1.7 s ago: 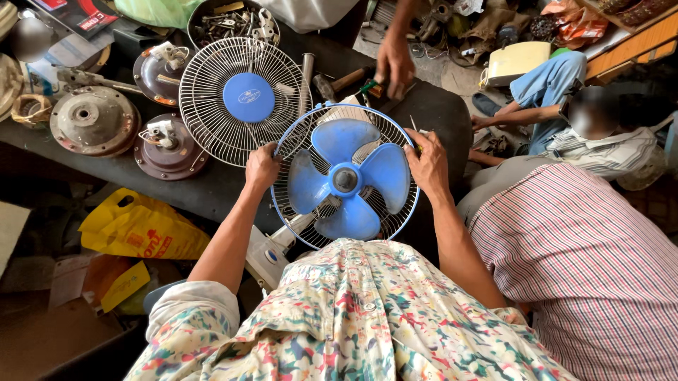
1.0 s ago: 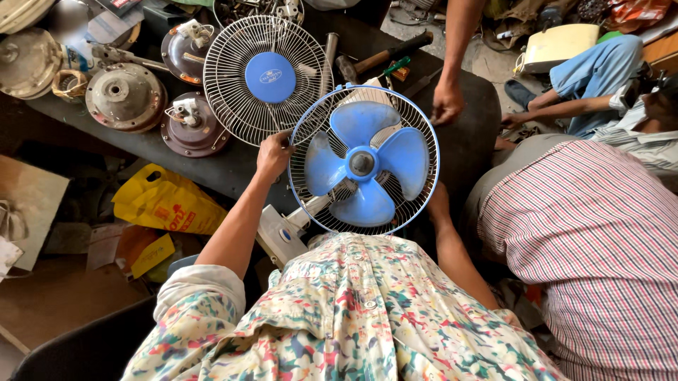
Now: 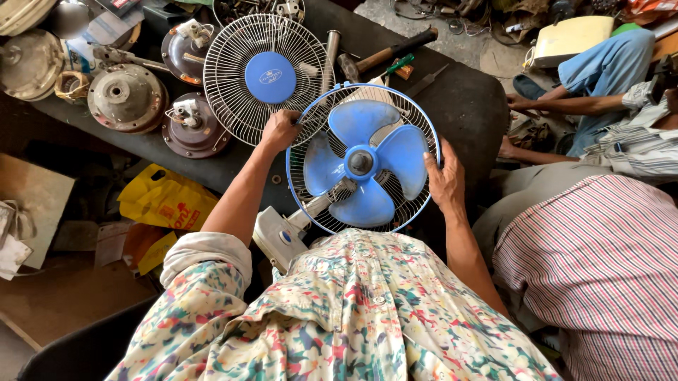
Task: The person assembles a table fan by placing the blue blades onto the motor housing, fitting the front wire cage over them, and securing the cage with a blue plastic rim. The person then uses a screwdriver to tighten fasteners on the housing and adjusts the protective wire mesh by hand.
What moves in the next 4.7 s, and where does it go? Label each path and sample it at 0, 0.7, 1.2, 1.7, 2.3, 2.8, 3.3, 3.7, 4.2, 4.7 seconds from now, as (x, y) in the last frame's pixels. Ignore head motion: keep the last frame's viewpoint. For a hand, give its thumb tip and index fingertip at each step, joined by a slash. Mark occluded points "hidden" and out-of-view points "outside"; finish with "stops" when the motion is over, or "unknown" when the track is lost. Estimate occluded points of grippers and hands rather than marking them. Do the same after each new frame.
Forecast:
table fan with blue blades: (356, 169) (358, 166) (359, 164) (372, 158) (376, 160) (353, 155) (352, 162) stops
white wire front grille with blue badge: (269, 79) (269, 79) (269, 79) (269, 79) (267, 37) (279, 10) (260, 27) (211, 69) (261, 97) (325, 135)
blue plastic rim ring: (363, 160) (366, 156) (369, 152) (381, 153) (384, 156) (357, 151) stops
left hand: (301, 126)/(304, 118) (295, 158)/(294, 148) (294, 160)/(295, 153) (281, 126)/(253, 132) (250, 82)/(239, 82) (171, 11)/(172, 19) unknown
right hand: (425, 152)/(433, 134) (419, 154)/(431, 132) (419, 152)/(432, 128) (430, 150)/(448, 136) (432, 158)/(450, 141) (425, 149)/(445, 132) (457, 91)/(478, 40) (427, 43)/outside (417, 93)/(408, 70) (424, 122)/(425, 107)

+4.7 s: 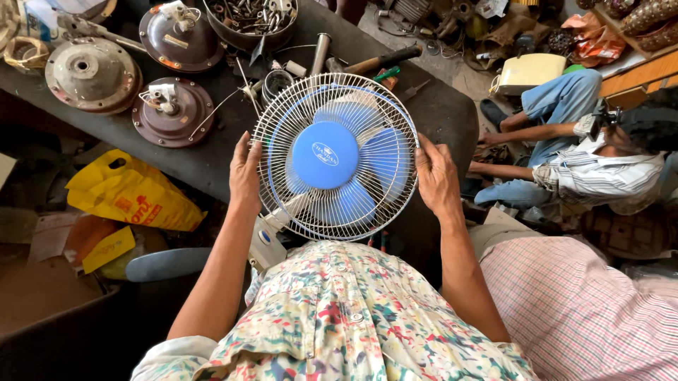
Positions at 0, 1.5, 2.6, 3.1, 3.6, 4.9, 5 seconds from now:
white wire front grille with blue badge: (334, 157) (329, 156) (335, 155) (333, 156) (328, 155) (293, 142) (294, 142)
left hand: (257, 144)/(248, 134) (271, 154)/(251, 144) (271, 155)/(248, 146) (272, 158)/(250, 147) (264, 159)/(248, 156) (233, 179)/(259, 174) (234, 179)/(259, 174)
right hand: (418, 148)/(418, 133) (405, 151)/(412, 144) (398, 155)/(413, 147) (393, 154)/(412, 142) (396, 153)/(412, 132) (324, 226)/(298, 175) (325, 220)/(300, 175)

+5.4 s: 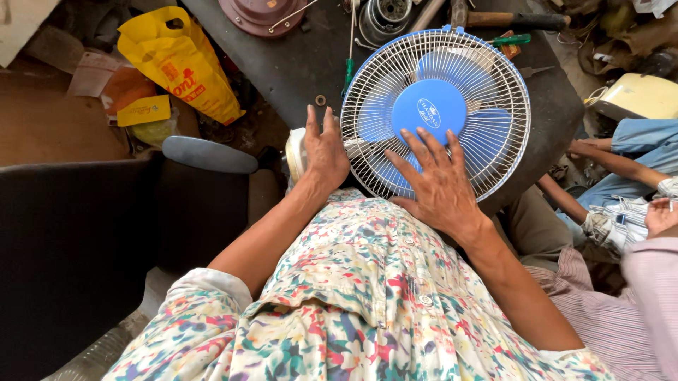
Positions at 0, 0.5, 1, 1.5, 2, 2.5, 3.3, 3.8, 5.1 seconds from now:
table fan with blue blades: (428, 123) (428, 123) (428, 142) (411, 135) (405, 136) (411, 136) (415, 119) (428, 117) (439, 126)
white wire front grille with blue badge: (433, 114) (435, 120) (431, 133) (419, 130) (416, 126) (422, 127) (438, 113) (437, 102) (408, 112)
blue plastic rim ring: (436, 115) (436, 115) (440, 136) (424, 131) (420, 131) (423, 131) (431, 112) (445, 109) (457, 122)
left hand: (308, 111)/(333, 109) (327, 108)/(346, 109) (361, 116)/(328, 117) (360, 119)/(327, 113) (355, 105)/(323, 96) (414, 149)/(465, 84) (431, 164)/(498, 152) (445, 154)/(503, 136) (448, 78)/(488, 23)
right hand: (392, 200)/(391, 150) (396, 210)/(430, 167) (397, 215)/(451, 217) (383, 215)/(404, 218) (382, 209)/(397, 211) (386, 207)/(398, 209) (430, 192)/(432, 188) (442, 180)/(445, 179) (414, 185)/(414, 173)

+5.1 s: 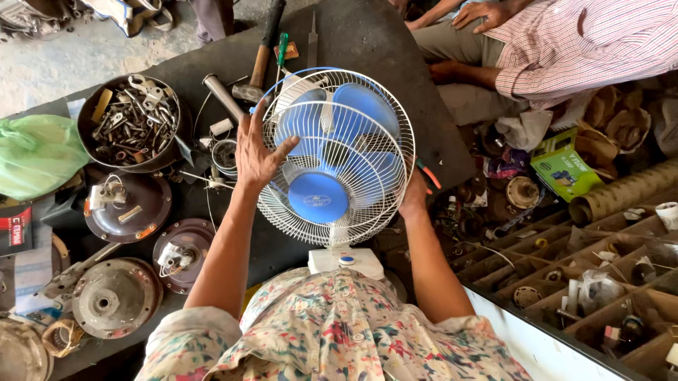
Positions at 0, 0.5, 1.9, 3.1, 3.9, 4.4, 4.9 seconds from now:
blue plastic rim ring: (335, 150) (335, 150) (335, 150) (335, 150) (344, 163) stops
left hand: (300, 140)/(260, 97) (308, 109)/(262, 78) (254, 142)/(241, 133) (275, 155)/(254, 136) (280, 156)/(247, 135) (280, 157)/(249, 137) (284, 159)/(255, 138)
right hand: (408, 160)/(396, 157) (381, 196)/(419, 168) (389, 196)/(425, 168) (390, 194)/(426, 164) (402, 165)/(394, 158) (428, 181)/(421, 170) (423, 192)/(426, 173)

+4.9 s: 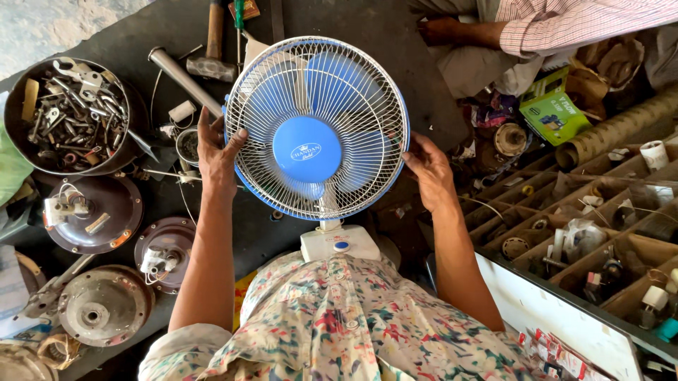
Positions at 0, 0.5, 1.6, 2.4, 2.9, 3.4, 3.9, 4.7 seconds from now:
table fan with blue blades: (320, 140) (320, 140) (320, 140) (320, 140) (318, 171) (317, 167) stops
white wire front grille with blue badge: (314, 135) (313, 132) (322, 153) (327, 160) (336, 160) (339, 152) (344, 150) (344, 144)
blue plastic rim ring: (317, 129) (314, 127) (324, 148) (329, 155) (334, 156) (332, 150) stops
left hand: (245, 133)/(206, 109) (242, 131)/(200, 105) (229, 134)/(209, 112) (236, 137)/(224, 116) (247, 143)/(236, 123) (265, 174)/(257, 159) (271, 171)/(260, 159) (271, 164)/(256, 150)
right hand: (404, 155)/(405, 133) (399, 155)/(404, 129) (419, 133)/(415, 120) (374, 76)/(370, 71) (378, 72)/(373, 69) (377, 61)/(379, 55) (381, 54)/(381, 54) (382, 41)/(384, 40)

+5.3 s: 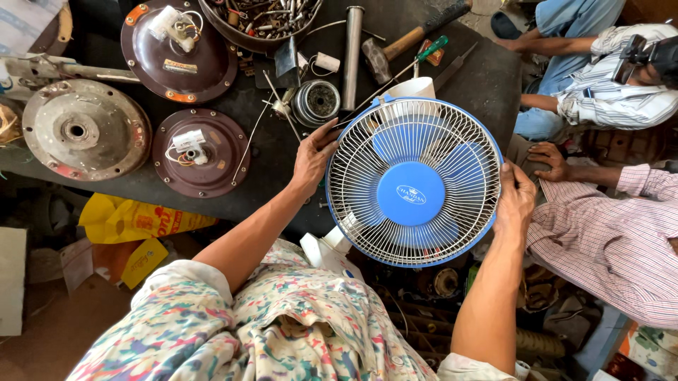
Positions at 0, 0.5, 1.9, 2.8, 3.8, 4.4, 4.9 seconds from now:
left hand: (339, 142)/(335, 118) (337, 146)/(338, 111) (388, 155)/(379, 84) (389, 100)/(423, 74) (396, 106)/(407, 65) (367, 114)/(371, 86) (354, 120)/(358, 88)
right hand: (505, 163)/(497, 158) (504, 164)/(497, 157) (479, 194)/(479, 183) (484, 210)/(488, 197) stops

